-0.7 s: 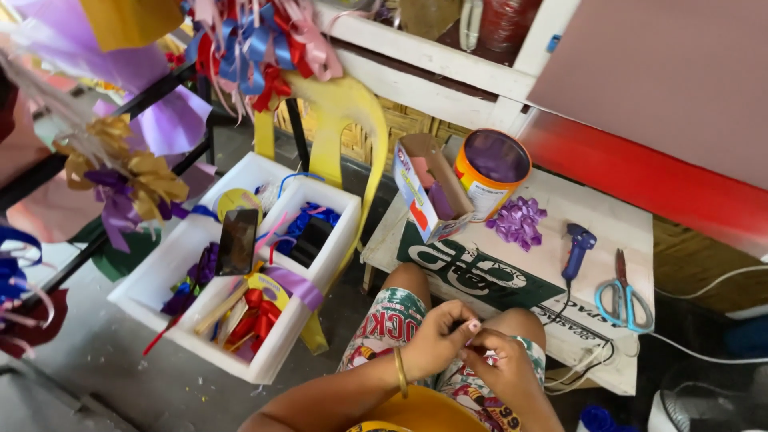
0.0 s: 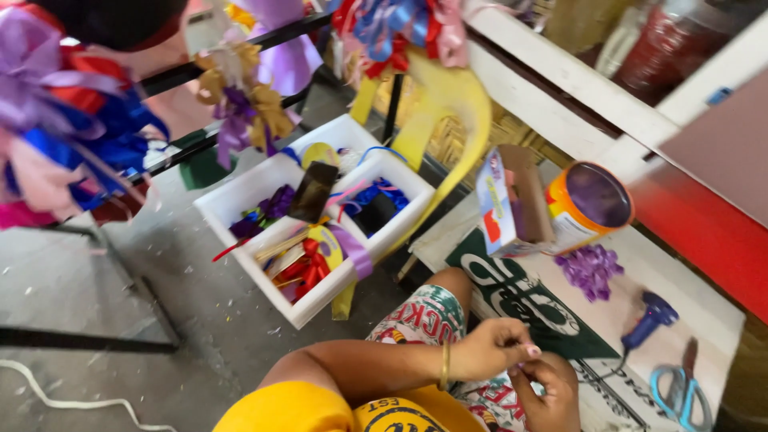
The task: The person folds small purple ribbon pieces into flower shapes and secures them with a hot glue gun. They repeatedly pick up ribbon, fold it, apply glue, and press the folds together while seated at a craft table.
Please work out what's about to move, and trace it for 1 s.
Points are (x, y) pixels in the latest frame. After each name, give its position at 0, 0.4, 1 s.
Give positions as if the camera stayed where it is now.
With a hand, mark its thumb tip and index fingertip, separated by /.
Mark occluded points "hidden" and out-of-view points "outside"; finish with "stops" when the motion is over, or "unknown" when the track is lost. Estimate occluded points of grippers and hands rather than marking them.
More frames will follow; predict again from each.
small folded purple ribbon piece: (523, 364) (530, 368) (547, 368)
left hand: (540, 351)/(528, 356) (543, 357)/(555, 346) (548, 372)/(542, 375)
right hand: (515, 371)/(516, 366) (524, 371)/(522, 377) (558, 389)/(554, 377)

